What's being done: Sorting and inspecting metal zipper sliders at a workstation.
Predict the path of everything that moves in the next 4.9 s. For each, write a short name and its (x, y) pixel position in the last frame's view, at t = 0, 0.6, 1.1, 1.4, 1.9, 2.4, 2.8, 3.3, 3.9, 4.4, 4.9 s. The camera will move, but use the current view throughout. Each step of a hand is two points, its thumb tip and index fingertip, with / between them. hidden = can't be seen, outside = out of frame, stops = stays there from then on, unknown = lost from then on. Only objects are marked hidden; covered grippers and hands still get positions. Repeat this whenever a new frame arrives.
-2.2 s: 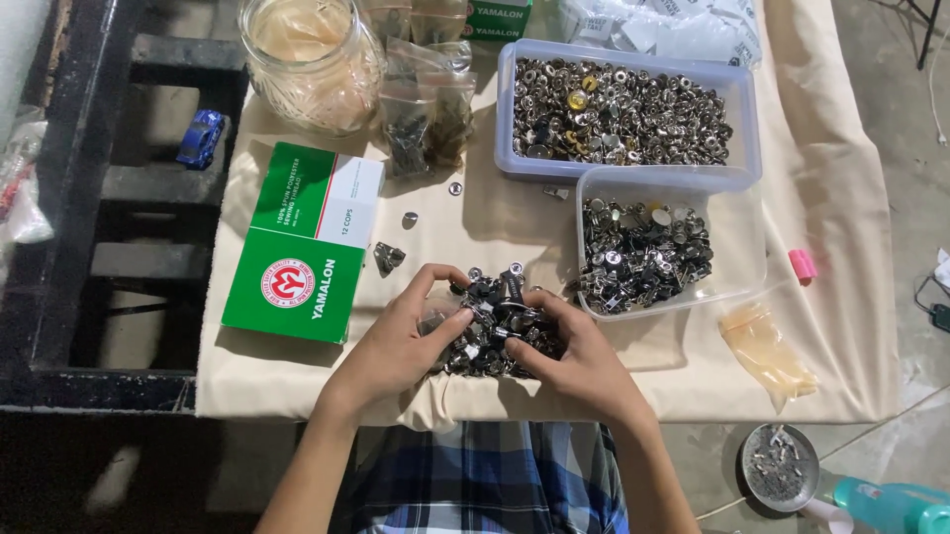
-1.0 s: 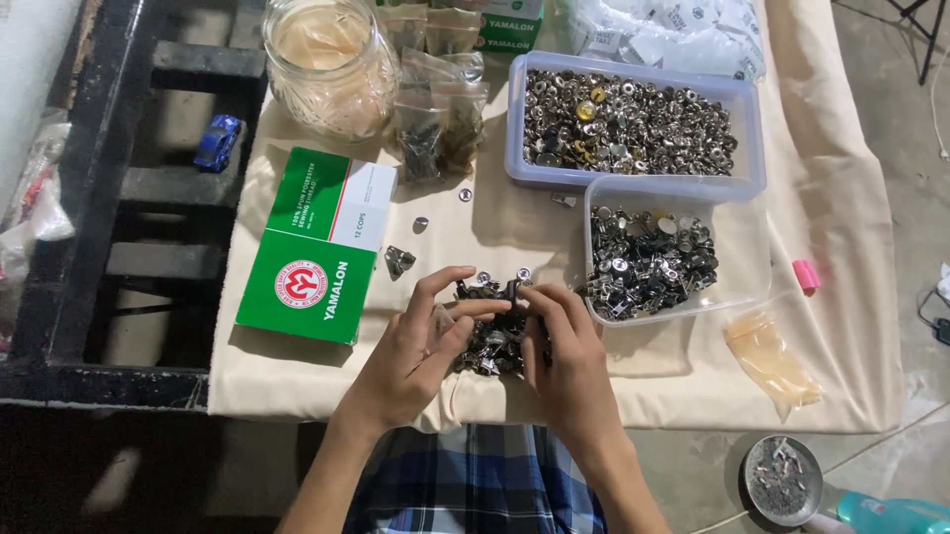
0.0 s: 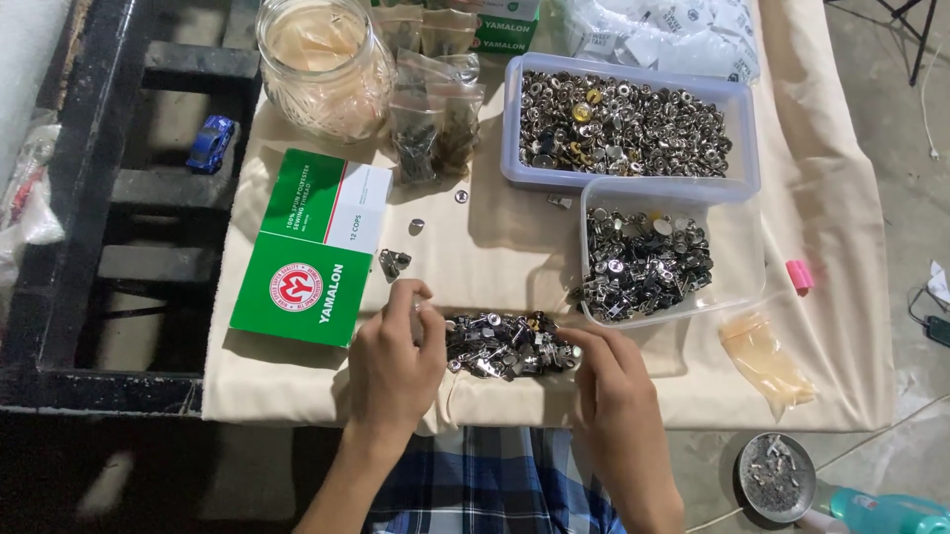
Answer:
pile of metal zipper sliders: (505, 344) (497, 342) (496, 334) (499, 335) (499, 332) (501, 333) (499, 332) (500, 329) (492, 329) (494, 325) (501, 316)
small clear plastic bag of sliders: (420, 322) (433, 330) (444, 337) (442, 332) (443, 333) (443, 325) (440, 322) (442, 321) (447, 326) (445, 340) (453, 344)
left hand: (423, 306)/(428, 300) (451, 310)/(473, 302) (497, 365)/(488, 300) (469, 333)/(485, 303) (483, 353)/(486, 307) (461, 323)/(480, 315) (460, 312)/(466, 321) (461, 325)/(482, 318) (480, 327)/(476, 289) (491, 341)/(475, 341) (486, 358)/(470, 352)
right hand: (585, 371)/(563, 329) (519, 321)/(516, 331) (504, 396)/(541, 318) (509, 361)/(524, 324) (523, 347)/(517, 343) (523, 344)/(548, 327) (537, 336)/(522, 324) (512, 339)/(514, 324) (507, 305)/(509, 275) (503, 310)/(500, 288) (493, 337)/(477, 329)

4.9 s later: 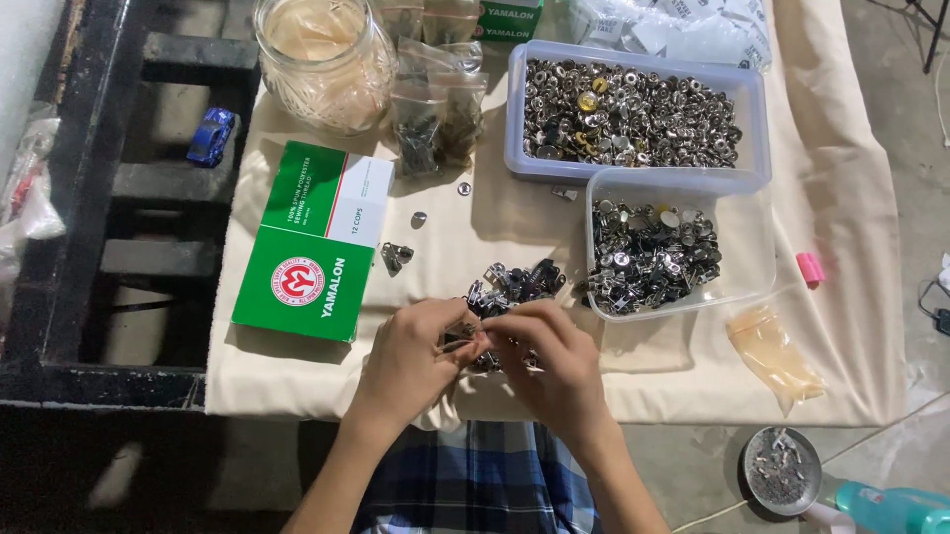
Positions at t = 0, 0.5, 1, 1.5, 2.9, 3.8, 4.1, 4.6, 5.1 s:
pile of metal zipper sliders: (505, 309) (489, 319) (479, 344) (476, 343) (503, 338) (501, 339) (508, 340) (507, 338) (514, 329)
small clear plastic bag of sliders: (456, 337) (436, 314) (436, 323) (435, 312) (430, 319) (442, 322) (441, 319) (441, 314) (465, 328)
left hand: (489, 351)/(473, 345) (466, 302)/(448, 308) (461, 312)/(455, 309) (462, 298)/(443, 315) (463, 303)/(432, 253) (468, 313)/(466, 307) (456, 309)/(454, 304) (446, 308)/(444, 295) (502, 342)/(496, 298)
right hand: (496, 329)/(481, 321) (516, 296)/(515, 257) (503, 355)/(484, 324) (509, 343)/(484, 319) (535, 339)/(539, 315) (546, 338)/(544, 328) (568, 334)/(568, 328) (570, 339)/(559, 322) (490, 363)/(529, 315)

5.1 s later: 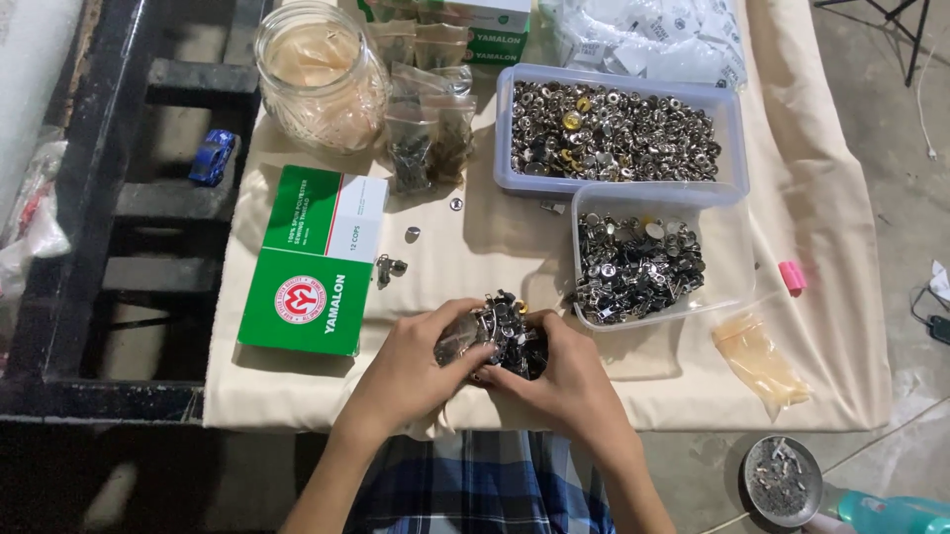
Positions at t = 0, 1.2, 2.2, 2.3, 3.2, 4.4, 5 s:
left hand: (493, 350)/(487, 308) (477, 332)/(481, 289) (500, 373)/(495, 337) (497, 360)/(494, 337) (473, 330)/(483, 312) (458, 327)/(454, 324) (483, 354)/(484, 328)
right hand: (482, 372)/(520, 325) (520, 346)/(523, 326) (538, 364)/(516, 316) (535, 361)/(517, 316) (546, 347)/(521, 320) (509, 348)/(506, 301) (500, 377)/(510, 356)

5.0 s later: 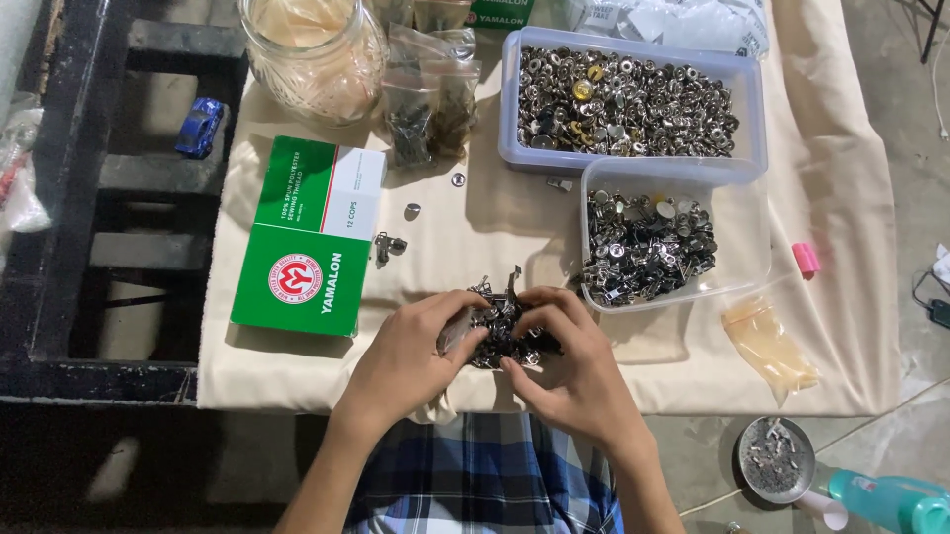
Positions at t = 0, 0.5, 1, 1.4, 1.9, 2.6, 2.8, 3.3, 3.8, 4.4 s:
small clear plastic bag of sliders: (453, 331) (450, 331) (457, 333) (460, 342) (462, 342) (465, 347) (460, 333) (455, 333) (437, 321) (452, 329)
left hand: (487, 338)/(488, 310) (495, 360)/(469, 296) (490, 379)/(486, 300) (499, 373)/(495, 304) (488, 380)/(498, 305) (492, 367)/(491, 318) (495, 340)/(466, 319) (479, 319)/(465, 324) (481, 315)/(438, 306) (497, 354)/(465, 319)
right hand: (504, 361)/(515, 340) (519, 344)/(518, 342) (501, 347)/(505, 342) (502, 353)/(504, 343) (504, 345)/(510, 343) (483, 360)/(470, 343) (544, 330)/(527, 314) (504, 357)/(507, 348) (507, 357)/(507, 348) (535, 340)/(533, 329)

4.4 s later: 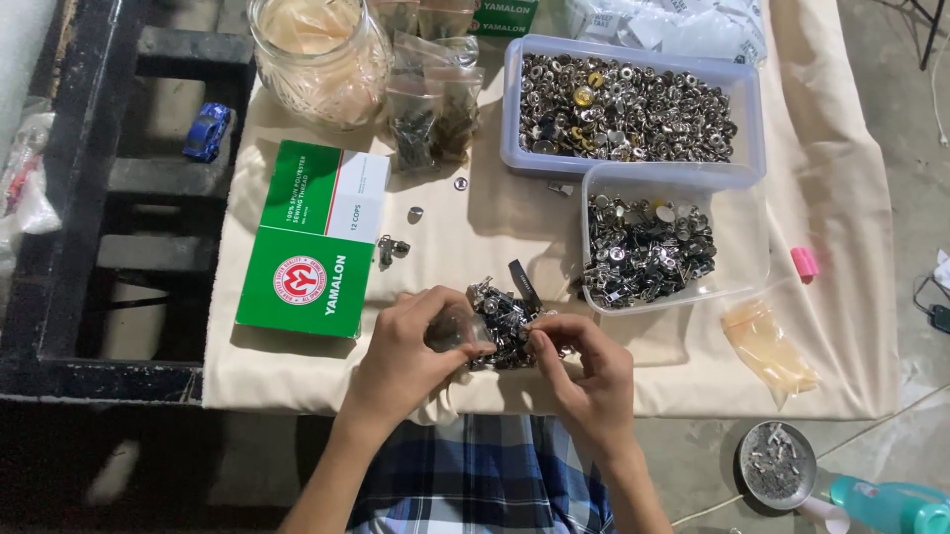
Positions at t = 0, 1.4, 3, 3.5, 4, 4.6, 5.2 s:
small clear plastic bag of sliders: (453, 329) (451, 322) (473, 335) (463, 333) (463, 333) (448, 323) (452, 298)
left hand: (497, 354)/(466, 319) (480, 313)/(469, 308) (510, 347)/(501, 294) outside (378, 518)/(366, 533) (479, 315)/(458, 316) (467, 297)/(453, 288)
right hand: (535, 341)/(533, 329) (485, 359)/(503, 305) (521, 312)/(515, 301) (526, 318)/(517, 312) (527, 318)/(515, 309) (574, 331)/(576, 316) (558, 347)/(572, 320)

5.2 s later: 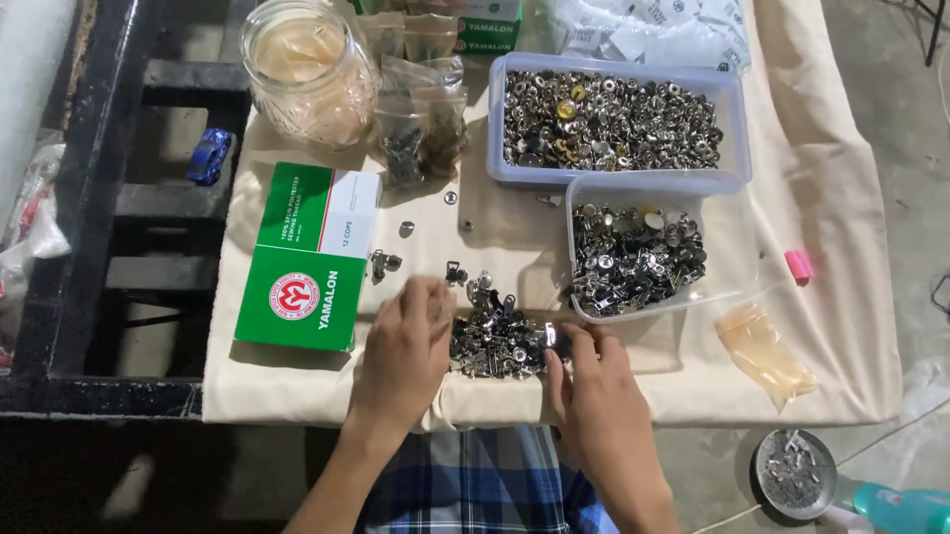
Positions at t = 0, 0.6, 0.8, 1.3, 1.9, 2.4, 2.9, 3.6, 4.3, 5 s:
pile of metal zipper sliders: (499, 341) (493, 342) (495, 343) (504, 336) (499, 339) (501, 335) (499, 334) (499, 335) (504, 331) (500, 321)
small clear plastic bag of sliders: (439, 311) (446, 317) (444, 329) (459, 321) (450, 325) (454, 329) (453, 326) (453, 323) (459, 330) (467, 347)
left hand: (454, 310)/(440, 301) (438, 329)/(466, 291) (428, 350)/(447, 320) (478, 316)/(495, 296) (481, 326)/(498, 294) (488, 351)/(495, 297) (493, 348)/(495, 293) (489, 335)/(489, 293) (493, 331)/(486, 317) (487, 362)/(484, 339)
right hand: (548, 358)/(562, 330) (550, 333)/(540, 316) (557, 333)/(544, 318) (484, 361)/(518, 319) (530, 334)/(516, 309) (508, 351)/(521, 313) (521, 330)/(517, 311) (519, 326)/(521, 320) (520, 340)/(520, 325) (489, 371)/(490, 346)

